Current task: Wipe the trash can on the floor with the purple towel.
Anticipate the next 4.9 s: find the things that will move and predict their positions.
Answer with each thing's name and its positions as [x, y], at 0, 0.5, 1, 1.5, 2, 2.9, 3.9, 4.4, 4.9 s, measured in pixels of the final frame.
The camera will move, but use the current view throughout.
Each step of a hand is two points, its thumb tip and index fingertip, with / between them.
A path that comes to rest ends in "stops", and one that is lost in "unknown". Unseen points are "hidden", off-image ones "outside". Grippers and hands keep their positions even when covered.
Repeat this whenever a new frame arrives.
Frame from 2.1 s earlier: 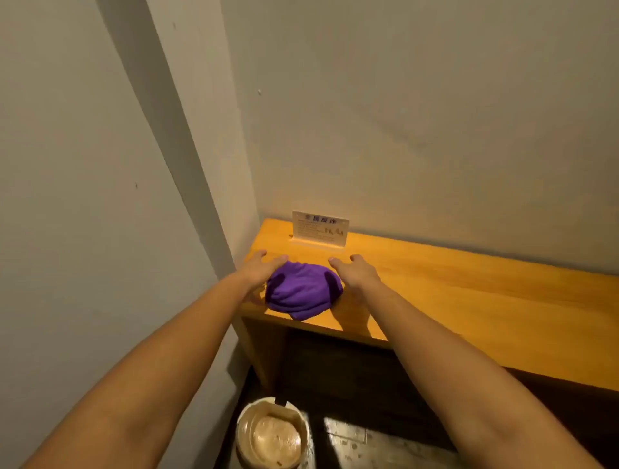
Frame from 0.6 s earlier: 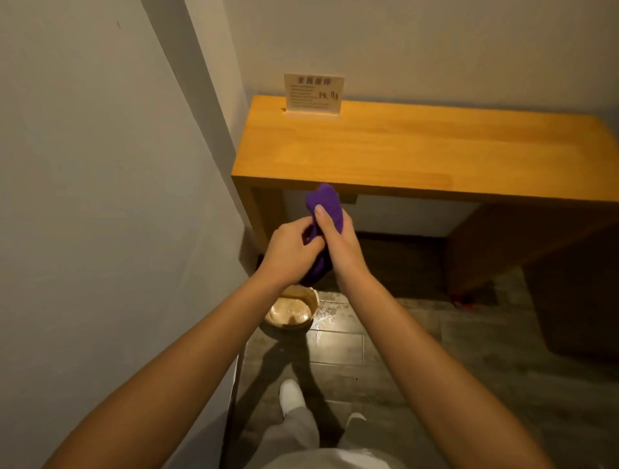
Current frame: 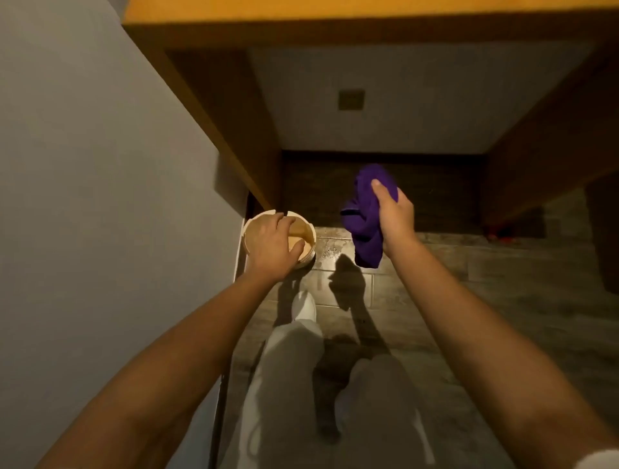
purple towel: [368, 215] [344, 237] [334, 228] [334, 227] [309, 223] [317, 227] [333, 232] [315, 224] [335, 233]
beige plastic trash can: [280, 240] [281, 242] [286, 243] [307, 246] [307, 245] [310, 244] [300, 238] [304, 236] [302, 232]
left hand: [302, 242]/[292, 219] [310, 265]/[306, 250] [293, 241]/[295, 235] [294, 226]/[295, 234] [294, 223]/[297, 226] [302, 226]/[305, 230] [295, 226]/[297, 229] [301, 219]/[304, 227] [295, 210]/[296, 219]
right hand: [372, 183]/[375, 186] [346, 224]/[354, 215] [335, 213]/[340, 207] [340, 206]/[334, 212] [306, 221]/[309, 210] [318, 223]/[318, 213] [337, 224]/[341, 216] [312, 222]/[316, 211] [341, 223]/[349, 217]

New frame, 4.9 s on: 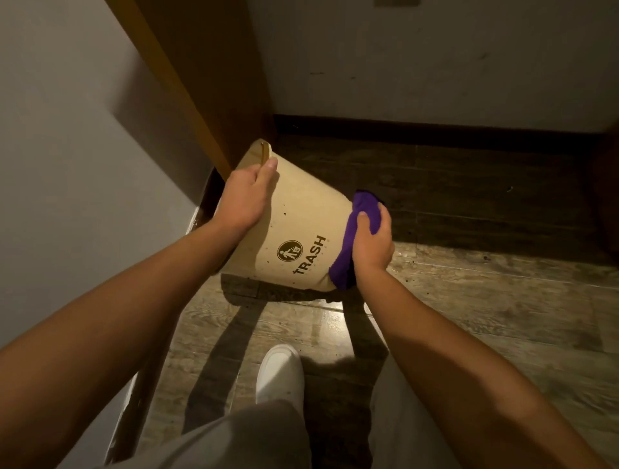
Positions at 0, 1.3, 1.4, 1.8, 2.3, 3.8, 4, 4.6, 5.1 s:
purple towel: [354, 232] [337, 232] [349, 251] [352, 259] [293, 216] [288, 202] [293, 204] [348, 230] [321, 226]
beige plastic trash can: [288, 222] [288, 241] [290, 241] [293, 239] [282, 232] [297, 239] [295, 237] [289, 234] [292, 232]
left hand: [272, 159]/[276, 188] [273, 189]/[280, 180] [273, 189]/[278, 180] [286, 206]/[283, 189] [270, 189]/[279, 192] [261, 184]/[274, 203] [257, 183]/[268, 205] [245, 192]/[254, 212] [268, 176]/[274, 201]
right hand: [366, 212]/[381, 205] [344, 222]/[353, 215] [361, 232]/[370, 227] [368, 238]/[377, 231] [278, 229]/[290, 202] [275, 209]/[293, 178] [280, 209]/[295, 188] [353, 207]/[356, 201] [309, 236]/[321, 211]

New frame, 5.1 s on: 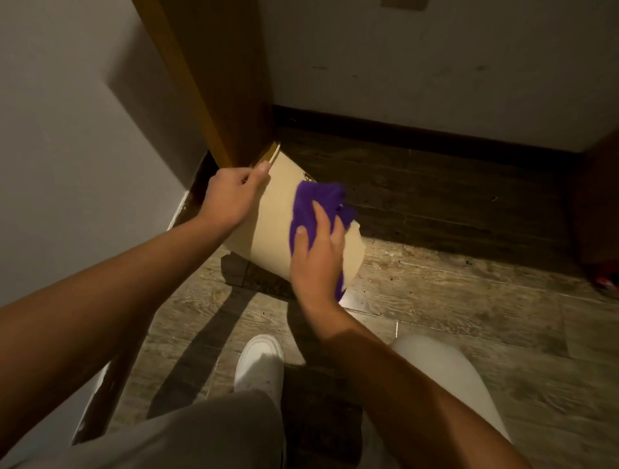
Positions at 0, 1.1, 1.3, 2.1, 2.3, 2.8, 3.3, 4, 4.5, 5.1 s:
purple towel: [314, 218] [361, 254] [357, 257] [317, 190] [303, 169] [336, 214] [277, 185] [344, 218] [351, 226] [284, 192]
beige plastic trash can: [285, 220] [303, 211] [293, 220] [284, 223] [289, 222] [272, 215] [268, 211] [274, 211] [279, 207] [276, 234]
left hand: [266, 163]/[269, 188] [307, 148]/[308, 148] [287, 169]/[297, 164] [283, 164]/[290, 188] [274, 159]/[284, 179] [229, 147]/[243, 169] [226, 143]/[243, 168] [244, 150]/[255, 168] [260, 179]/[271, 194] [247, 170]/[259, 197]
right hand: [302, 226]/[315, 202] [384, 230]/[387, 233] [378, 232]/[381, 234] [323, 187]/[327, 169] [282, 171]/[288, 151] [343, 201]/[350, 197] [265, 202]/[269, 180] [352, 200]/[357, 196] [365, 210]/[371, 204] [272, 198]/[285, 181]

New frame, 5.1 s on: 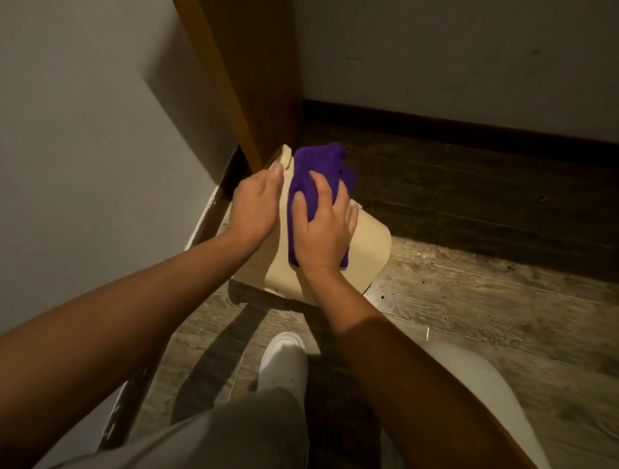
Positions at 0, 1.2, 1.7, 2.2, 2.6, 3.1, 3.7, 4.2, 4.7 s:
purple towel: [314, 189] [367, 253] [373, 249] [372, 232] [304, 201] [350, 214] [378, 184] [358, 221] [367, 254]
beige plastic trash can: [305, 232] [287, 234] [297, 227] [304, 226] [309, 219] [290, 221] [307, 217] [305, 212] [303, 220]
left hand: [277, 166]/[288, 194] [280, 184]/[289, 146] [281, 187]/[283, 179] [275, 197]/[295, 199] [278, 176]/[303, 191] [255, 190]/[268, 207] [280, 178]/[288, 169] [273, 178]/[282, 170] [278, 202]/[285, 210]
right hand: [302, 195]/[315, 177] [391, 227]/[401, 228] [400, 226]/[413, 225] [381, 220]/[405, 209] [296, 204]/[311, 171] [340, 210]/[355, 197] [384, 176]/[407, 160] [354, 223]/[375, 209] [388, 244]/[406, 244]

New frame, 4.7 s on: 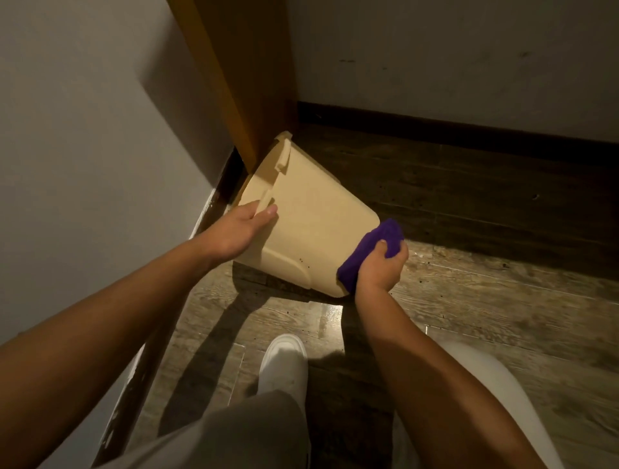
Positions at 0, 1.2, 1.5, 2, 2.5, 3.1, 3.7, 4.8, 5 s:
purple towel: [366, 253] [352, 229] [379, 250] [325, 170] [359, 234] [349, 199] [362, 246] [336, 232] [346, 245]
beige plastic trash can: [302, 220] [288, 231] [303, 229] [301, 223] [297, 216] [287, 209] [292, 219] stops
left hand: [276, 203]/[284, 211] [254, 179]/[264, 186] [284, 170]/[285, 164] [281, 161]/[288, 156] [267, 154]/[273, 154] [258, 139]/[262, 146] [253, 164]/[271, 171] [272, 151]/[286, 161] [276, 149]/[290, 161]
right hand: [386, 244]/[403, 243] [364, 202]/[373, 198] [395, 222]/[402, 223] [326, 178]/[329, 157] [344, 248]/[362, 229] [350, 193]/[365, 162] [369, 218]/[380, 213] [328, 238]/[342, 214] [345, 243]/[365, 225]

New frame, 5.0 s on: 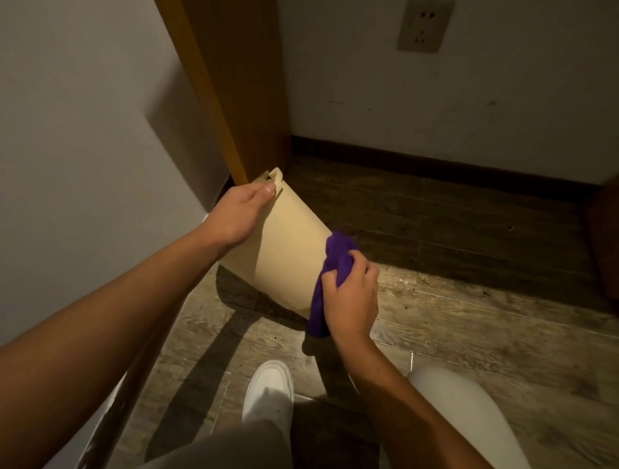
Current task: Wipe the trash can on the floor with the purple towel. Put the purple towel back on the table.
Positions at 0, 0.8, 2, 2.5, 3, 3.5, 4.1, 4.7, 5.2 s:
purple towel: [333, 271] [329, 285] [284, 256] [339, 239] [320, 313] [358, 267] [352, 265] [322, 224] hidden
beige plastic trash can: [282, 247] [274, 263] [281, 236] [270, 241] [260, 236] [235, 231] [226, 242] [213, 239] [213, 239]
left hand: [269, 181]/[281, 191] [238, 202]/[247, 244] [249, 184]/[257, 215] [250, 189]/[249, 189] [224, 183]/[221, 186] [272, 202]/[261, 204] [299, 257]/[283, 247] [324, 196]/[327, 195] unknown
right hand: [332, 269]/[351, 252] [338, 254]/[349, 245] [278, 282]/[278, 257] [340, 234]/[350, 215] [320, 283]/[326, 281] [364, 234]/[369, 228] [358, 237]/[363, 224] [313, 239]/[327, 142] unknown

